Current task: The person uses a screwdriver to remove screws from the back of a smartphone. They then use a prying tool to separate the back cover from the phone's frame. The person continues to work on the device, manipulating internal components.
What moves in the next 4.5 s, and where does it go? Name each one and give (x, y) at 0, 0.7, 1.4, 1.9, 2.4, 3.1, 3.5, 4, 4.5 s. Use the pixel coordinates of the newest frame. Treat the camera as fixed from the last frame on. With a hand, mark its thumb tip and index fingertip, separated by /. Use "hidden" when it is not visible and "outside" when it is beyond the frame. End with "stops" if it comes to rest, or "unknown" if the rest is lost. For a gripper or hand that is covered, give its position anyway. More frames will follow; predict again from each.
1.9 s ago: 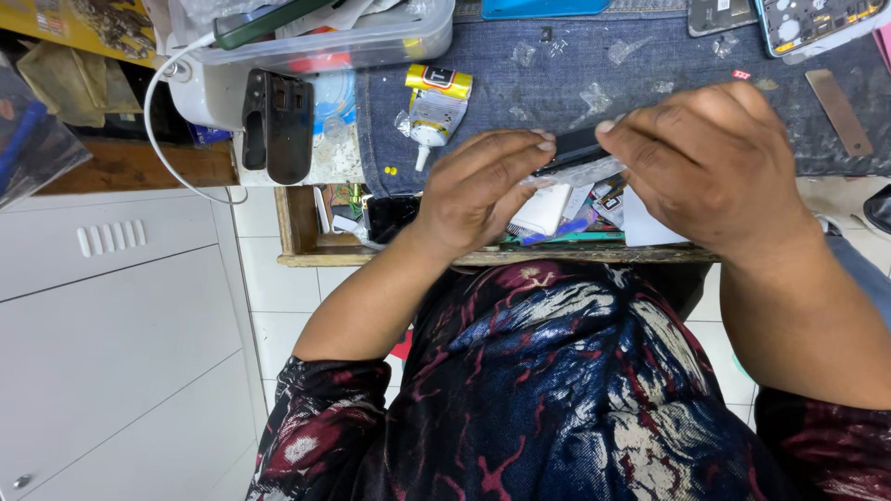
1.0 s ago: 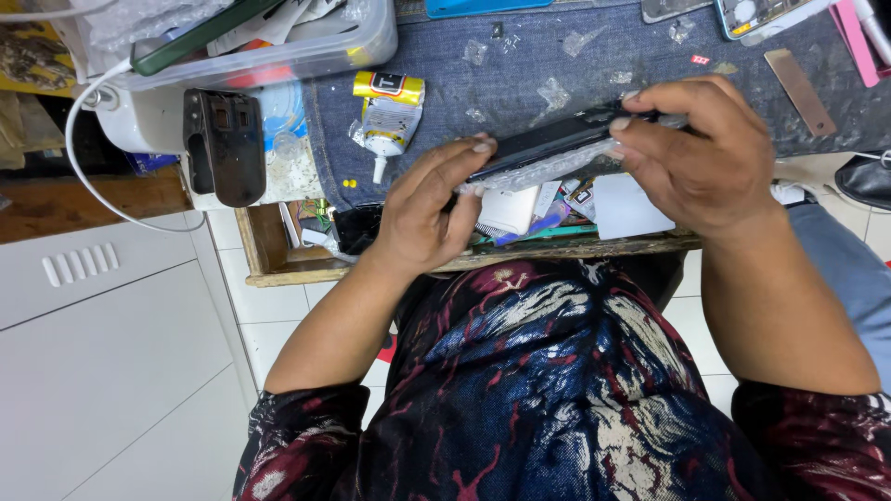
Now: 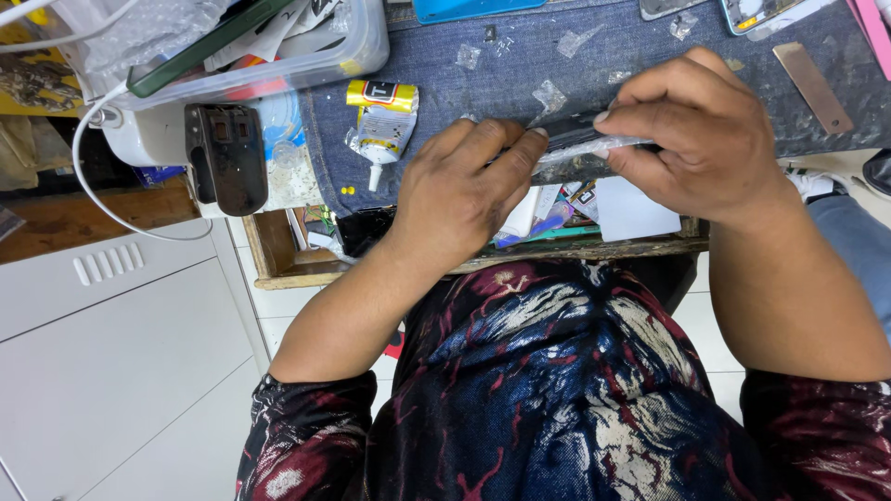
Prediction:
black smartphone frame with bubble wrap: (574, 136) (582, 138) (584, 137) (577, 168) (532, 170) (591, 141) (802, 86) (688, 91) (582, 96)
left hand: (530, 176)/(543, 137) (528, 176)/(544, 138) (528, 180)/(544, 145) (519, 188)/(531, 155) (500, 165)/(497, 164) (586, 216)/(601, 192) (538, 221)/(535, 182) (566, 207)/(572, 158) (472, 364)/(488, 358)
right hand: (606, 150)/(606, 123) (614, 156)/(636, 110) (623, 158)/(638, 112) (606, 183)/(623, 144) (570, 208)/(584, 201) (660, 161)/(676, 121) (771, 55)/(735, 38) (530, 139)/(522, 141) outside

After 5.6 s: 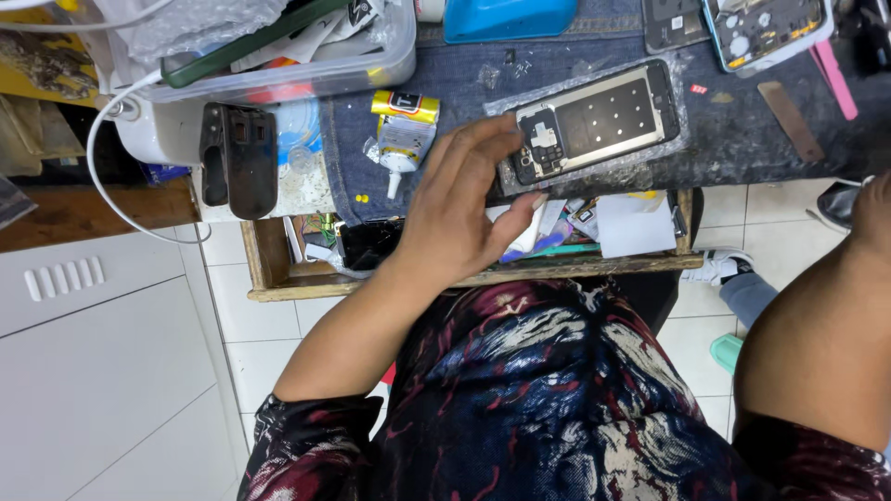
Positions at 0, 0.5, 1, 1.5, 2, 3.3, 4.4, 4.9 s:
silver precision screwdriver with red cap: hidden (855, 59) (662, 5) (604, 18) (614, 21) (777, 66) (717, 120) (717, 120)
left hand: (541, 204)/(522, 144) (551, 197)/(524, 103) (544, 199)/(525, 111) (547, 201)/(528, 113) (550, 202)/(523, 108) (511, 157)/(502, 114) (457, 228)/(458, 213) (453, 242)/(456, 229)
right hand: (877, 124)/(874, 111) (823, 102)/(830, 86) (634, 53)/outside (585, 53)/(645, 2) (594, 58)/outside (759, 67)/(815, 65) outside unknown

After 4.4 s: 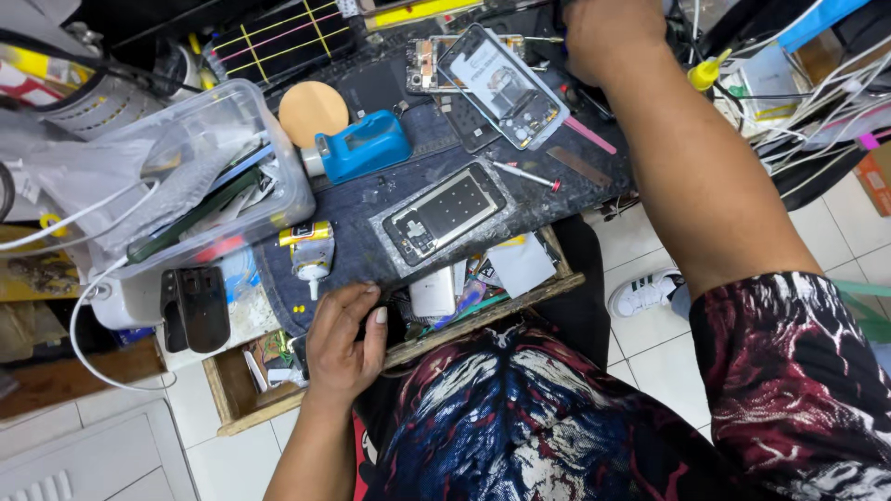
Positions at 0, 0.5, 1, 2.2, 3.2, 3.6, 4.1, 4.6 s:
black smartphone frame with bubble wrap: (443, 213) (443, 213) (443, 213) (430, 228) stops
left hand: (378, 307)/(372, 294) (381, 321)/(378, 309) (400, 289)/(383, 257) (446, 263)/(467, 231) stops

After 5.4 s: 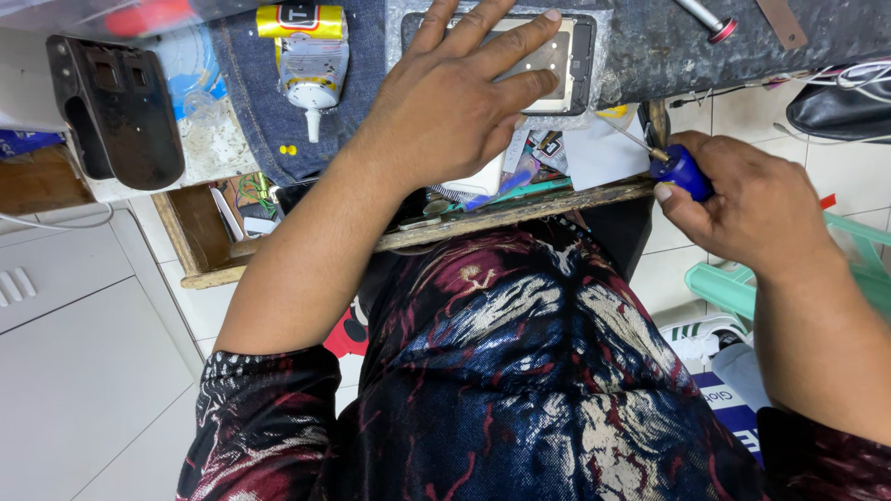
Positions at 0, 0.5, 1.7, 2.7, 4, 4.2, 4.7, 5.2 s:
black smartphone frame with bubble wrap: (498, 63) (503, 59) (522, 62) stops
blue-handled tool with thin metal shaft: (682, 173) (663, 180) (625, 184) (663, 170) (650, 178) (644, 181) (647, 173) (612, 189)
left hand: (508, 117)/(540, 85) (516, 111)/(547, 77) (539, 129)/(561, 41) (464, 145)/(496, 84) (469, 142)/(499, 74) stops
right hand: (659, 186)/(676, 145) (642, 193)/(656, 155) (609, 188)/(634, 157) (636, 177)/(662, 155) (628, 186)/(657, 156) (621, 187)/(648, 157) (624, 179)/(655, 137) (594, 195)/(622, 155)

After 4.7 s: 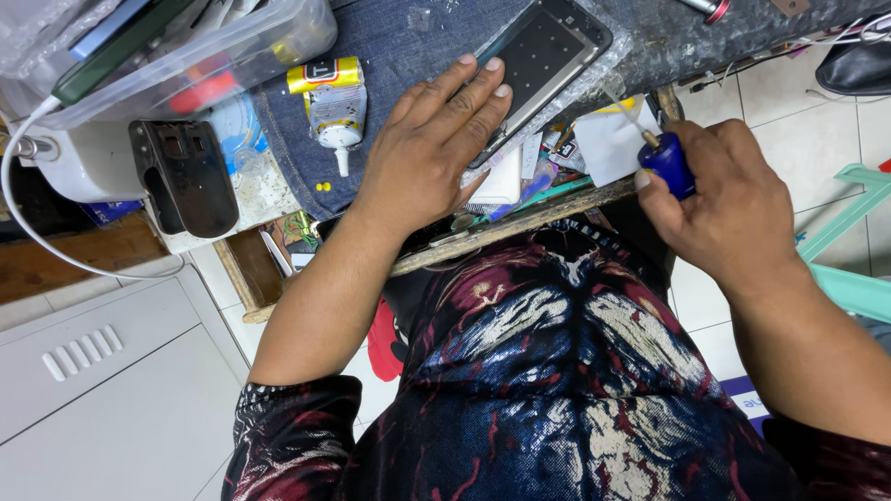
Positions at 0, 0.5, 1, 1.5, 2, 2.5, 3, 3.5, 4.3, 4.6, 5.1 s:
black smartphone frame with bubble wrap: (523, 75) (527, 76) (529, 77) (533, 77) (533, 75) (537, 81) (539, 77) (539, 84) (540, 90) stops
blue-handled tool with thin metal shaft: (667, 164) (634, 185) (644, 181) (638, 191) (634, 194) (602, 219) (592, 227) (592, 235) (591, 232) (606, 234) (608, 248)
left hand: (491, 159)/(507, 90) (490, 164)/(509, 90) (493, 164)/(510, 89) (496, 167)/(514, 89) (504, 164)/(509, 75) (503, 161)/(512, 78) (497, 153)/(514, 78) (500, 156)/(516, 84) (498, 155)/(524, 87) (501, 157)/(528, 106) (495, 158)/(525, 115)
right hand: (644, 173)/(671, 129) (617, 193)/(640, 150) (622, 190)/(648, 153) (621, 202)/(643, 159) (615, 205)/(636, 158) (586, 233)/(601, 184) (575, 245)/(587, 196) (575, 250)/(586, 200) (575, 253)/(587, 202) (591, 251)/(596, 202) (601, 277)/(595, 215)

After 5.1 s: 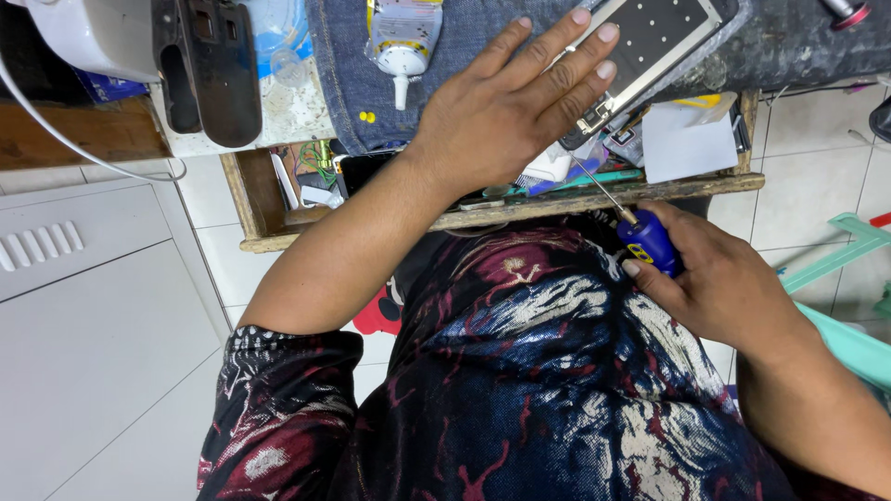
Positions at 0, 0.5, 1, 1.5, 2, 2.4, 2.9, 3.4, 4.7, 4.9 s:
black smartphone frame with bubble wrap: (633, 45) (620, 31) (618, 22) (615, 29) (613, 32) (609, 36) (603, 40) (604, 47) (590, 61) (585, 64)
blue-handled tool with thin metal shaft: (649, 242) (735, 268) (794, 83) (813, 60) (810, 60) (796, 72) (764, 86) (735, 102) (658, 122) (660, 118)
left hand: (550, 115)/(601, 70) (536, 97)/(597, 44) (536, 131)/(577, 80) (541, 141)/(578, 89) (545, 143)/(579, 96) unknown
right hand: (632, 272)/(643, 204) (708, 294)/(723, 230) (769, 98)/(812, 61) (785, 65)/(839, 32) (780, 75)/(845, 18) (766, 91)/(828, 35) (731, 106)/(778, 51) (704, 120)/(747, 63) (640, 148)/(664, 89) (640, 142)/(663, 78)

